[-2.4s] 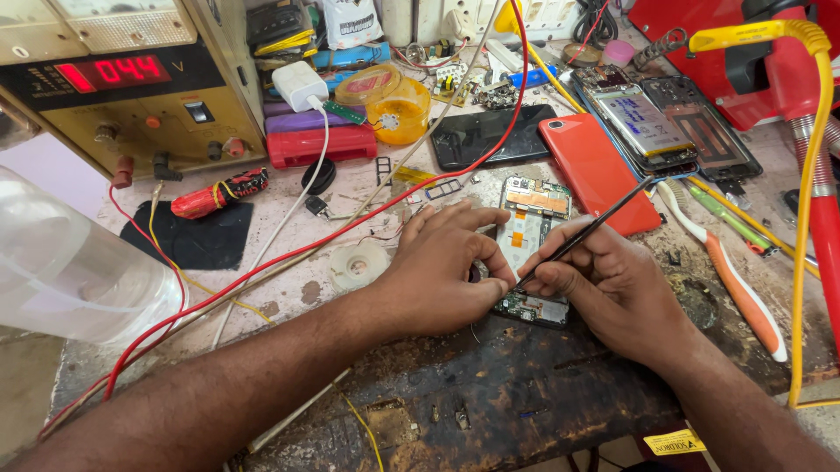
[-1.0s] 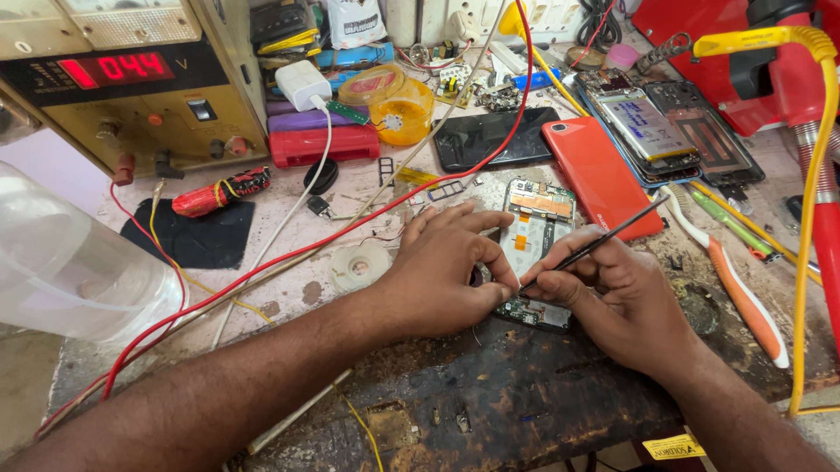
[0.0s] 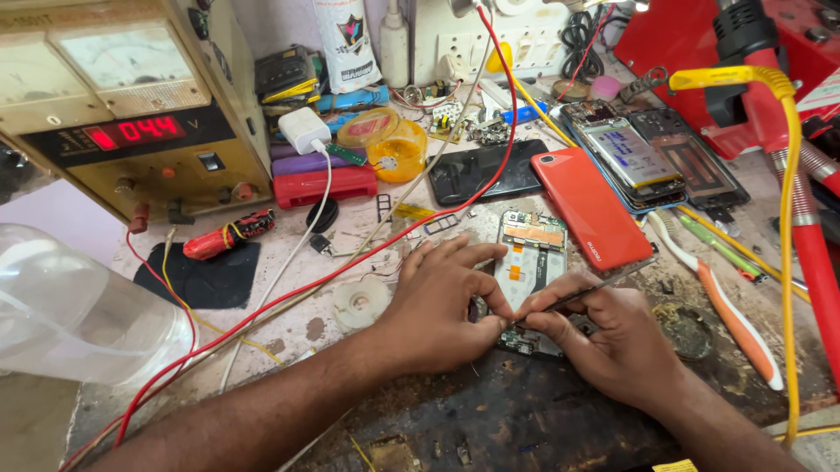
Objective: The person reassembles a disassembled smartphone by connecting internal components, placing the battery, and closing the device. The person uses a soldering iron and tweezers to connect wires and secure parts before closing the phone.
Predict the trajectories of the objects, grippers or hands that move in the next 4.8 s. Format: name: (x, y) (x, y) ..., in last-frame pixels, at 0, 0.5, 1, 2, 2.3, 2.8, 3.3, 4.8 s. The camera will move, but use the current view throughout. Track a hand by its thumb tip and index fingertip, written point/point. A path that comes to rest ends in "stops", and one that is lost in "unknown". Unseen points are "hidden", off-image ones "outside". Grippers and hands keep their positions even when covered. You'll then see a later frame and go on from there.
black metal tweezers: (581, 292) (582, 274) (571, 275) (578, 278) (575, 281) (571, 284) (569, 255) (594, 282)
opened smartphone chassis: (530, 271) (537, 277) (542, 279) (535, 296) (529, 295) (529, 295) (529, 295) (543, 310)
left hand: (494, 328)/(501, 324) (498, 332)/(503, 327) (501, 336)/(503, 328) (485, 351)/(515, 311) (440, 289)/(485, 249) (421, 253)/(433, 242) (468, 374)/(475, 305) (408, 243)/(410, 240)
right hand: (538, 321)/(541, 308) (553, 311)/(553, 300) (544, 322)/(549, 304) (543, 329)/(548, 316) (535, 332)/(541, 317) (532, 335)/(538, 320) (581, 295)/(587, 250) (520, 383)/(531, 354)

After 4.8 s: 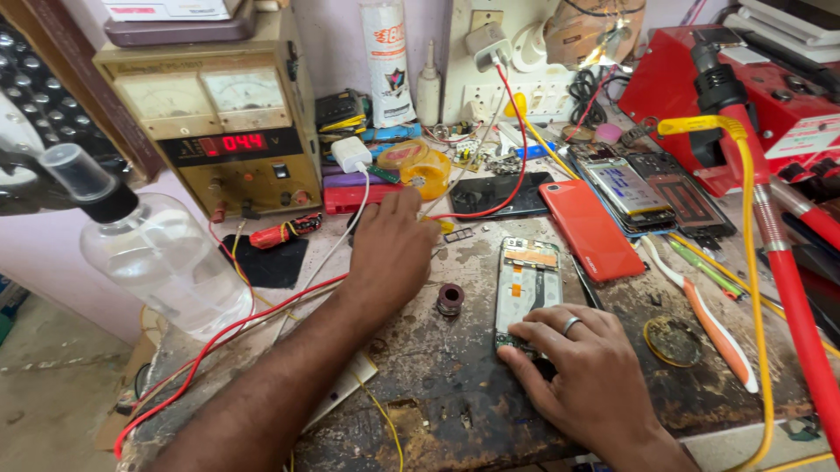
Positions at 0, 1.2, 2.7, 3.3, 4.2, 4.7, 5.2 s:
white phone battery: (344, 384) (344, 384) (383, 349) (422, 292) (327, 285) (338, 290) (338, 277)
yellow soldering iron: (688, 125) (688, 125) (688, 125) (688, 125) (688, 125) (688, 125) (658, 141)
thin yellow wire: (391, 427) (391, 427) (395, 442) (457, 337) (392, 276) (463, 356) (464, 349)
thin red wire: hidden hidden hidden (389, 362) hidden hidden (365, 327)
left hand: (424, 242)/(426, 241) (476, 320)/(470, 286) (351, 294)/(350, 282) (414, 309)/(373, 226) (315, 289)/(319, 289) (340, 298)/(333, 275) (345, 285)/(354, 254)
right hand: (508, 351)/(518, 330) (569, 323)/(571, 312) (373, 357)/(362, 300) (433, 229)/(415, 219) (385, 356)/(397, 338) (615, 132)/(666, 134) (645, 138)/(648, 139)

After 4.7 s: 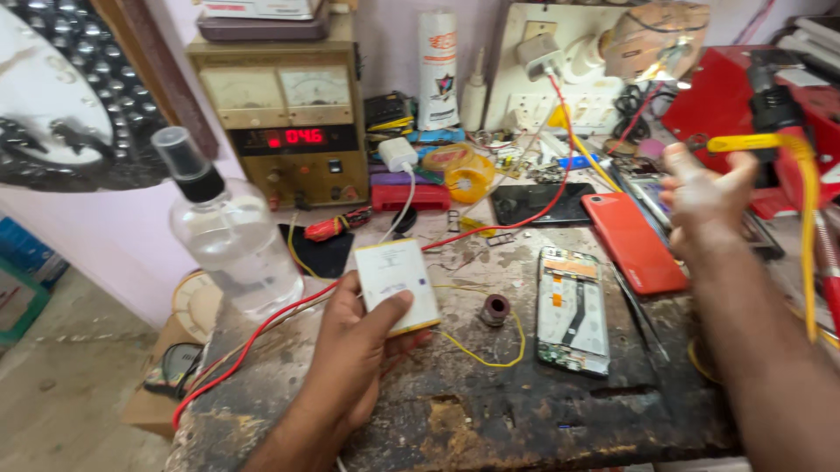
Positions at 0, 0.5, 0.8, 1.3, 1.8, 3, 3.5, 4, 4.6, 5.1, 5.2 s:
white phone battery: (396, 286) (400, 274) (399, 286) (393, 287) (395, 283) (379, 276) (381, 280) stops
yellow soldering iron: (740, 142) (721, 157) (739, 126) (827, 92) outside (623, 391) (625, 406) (616, 402) (609, 400) (601, 398) (600, 398)
thin yellow wire: (512, 361) (515, 354) (514, 348) (520, 346) (518, 347) (506, 331) (516, 327) stops
left hand: (402, 294)/(392, 271) (409, 281)/(415, 252) (409, 291)/(415, 266) (404, 292)/(412, 265) (412, 290)/(417, 262) (388, 285)/(393, 257) stops
right hand: (674, 146)/(728, 150) (706, 154)/(708, 155) (747, 127)/(754, 147) (782, 124)/(791, 141) outside (632, 406)/(638, 375) (653, 390)/(626, 396) (639, 388)/(608, 409) (630, 399)/(616, 397) stops

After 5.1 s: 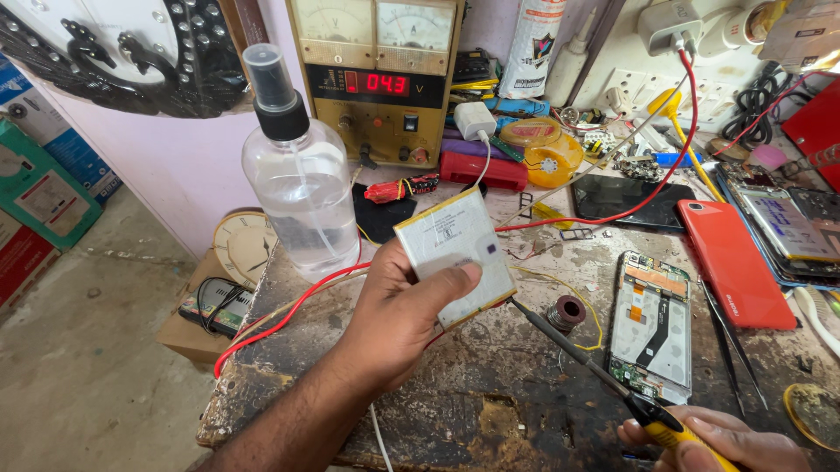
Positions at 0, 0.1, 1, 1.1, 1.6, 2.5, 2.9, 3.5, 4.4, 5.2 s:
yellow soldering iron: (667, 429) (667, 429) (664, 434) (680, 438) (668, 432) (676, 432) (699, 463) (675, 450) (710, 461) (698, 436)
thin yellow wire: (600, 342) (601, 343) (605, 345) (601, 344) (600, 346) (602, 346) (600, 352) (596, 357) (594, 377) (594, 377)
left hand: (471, 273)/(480, 240) (469, 272)/(478, 237) (465, 269)/(473, 236) (463, 263)/(471, 234) (467, 269)/(474, 235) (467, 267)/(475, 234) (477, 278)/(487, 246) (483, 284)/(492, 253) (465, 262)/(471, 232) (472, 270)/(480, 237)
right hand: (685, 430)/(669, 421) (684, 431)/(668, 422) (683, 433)/(669, 419) (689, 431)/(673, 419) (688, 434)/(665, 413) (702, 438)/(679, 420) (706, 447)/(705, 470) outside/(690, 456) (721, 449)/(699, 448) (725, 439)/(691, 426)

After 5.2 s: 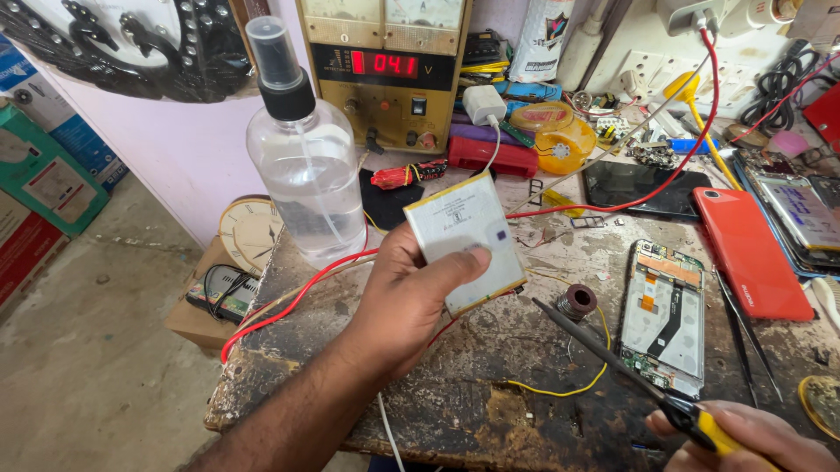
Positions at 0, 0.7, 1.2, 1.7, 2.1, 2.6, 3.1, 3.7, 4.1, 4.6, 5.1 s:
white phone battery: (466, 243) (473, 249) (474, 251) (474, 252) (472, 251) (475, 253) (475, 251) (477, 253) (471, 247) (512, 291) (497, 335)
yellow soldering iron: (706, 427) (688, 419) (684, 417) (682, 418) (691, 418) (685, 415) (690, 418) (684, 414) (709, 434) (791, 443) (740, 471)
left hand: (479, 257)/(488, 223) (489, 270)/(498, 238) (491, 272)/(502, 240) (490, 271)/(497, 236) (489, 269)/(499, 236) (491, 270)/(501, 239) (490, 270)/(501, 240) (492, 271)/(501, 240) (487, 263)/(493, 227) (529, 314)/(513, 235) (519, 328)/(480, 268)
right hand: (734, 432)/(698, 417) (711, 427)/(681, 409) (692, 420)/(673, 406) (691, 424)/(672, 411) (704, 424)/(679, 408) (694, 420)/(671, 406) (703, 421)/(676, 407) (692, 421)/(672, 406) (697, 423)/(668, 401) outside/(779, 449) (785, 456)/(726, 449)

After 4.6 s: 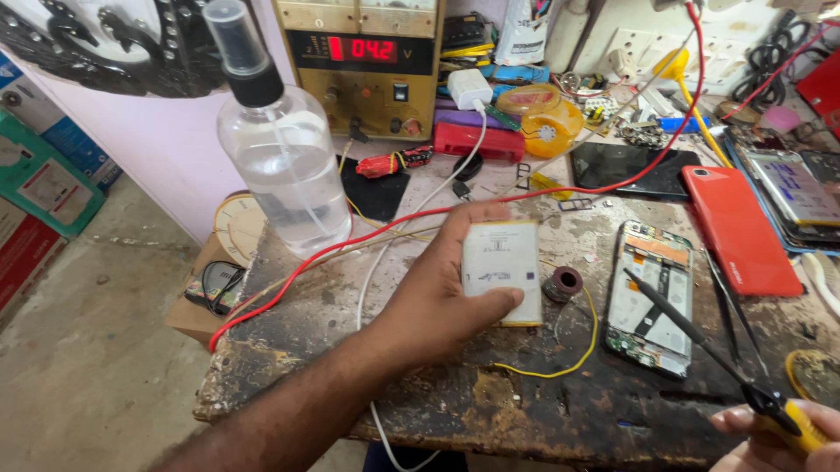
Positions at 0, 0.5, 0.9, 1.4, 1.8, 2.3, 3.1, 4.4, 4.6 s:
white phone battery: (501, 273) (489, 317) (488, 322) (488, 323) (486, 324) (487, 324) (577, 291) (753, 345) (735, 352)
yellow soldering iron: (787, 420) (734, 448) (710, 426) (701, 416) (702, 419) (709, 424) outside outside outside
left hand: (519, 295)/(502, 216) (510, 310)/(471, 251) (506, 316)/(474, 260) (504, 315)/(468, 264) (503, 315)/(469, 263) (502, 315)/(469, 263) (581, 291)/(579, 231) (748, 273)/(742, 283) (722, 283)/(702, 300)
right hand: (828, 454)/(778, 426) (784, 433)/(725, 428) (751, 422)/(718, 442) (718, 384)/(689, 412) (744, 409)/(715, 427) (734, 419)/(709, 438) outside (750, 368)/(742, 332) (744, 384)/(734, 351)

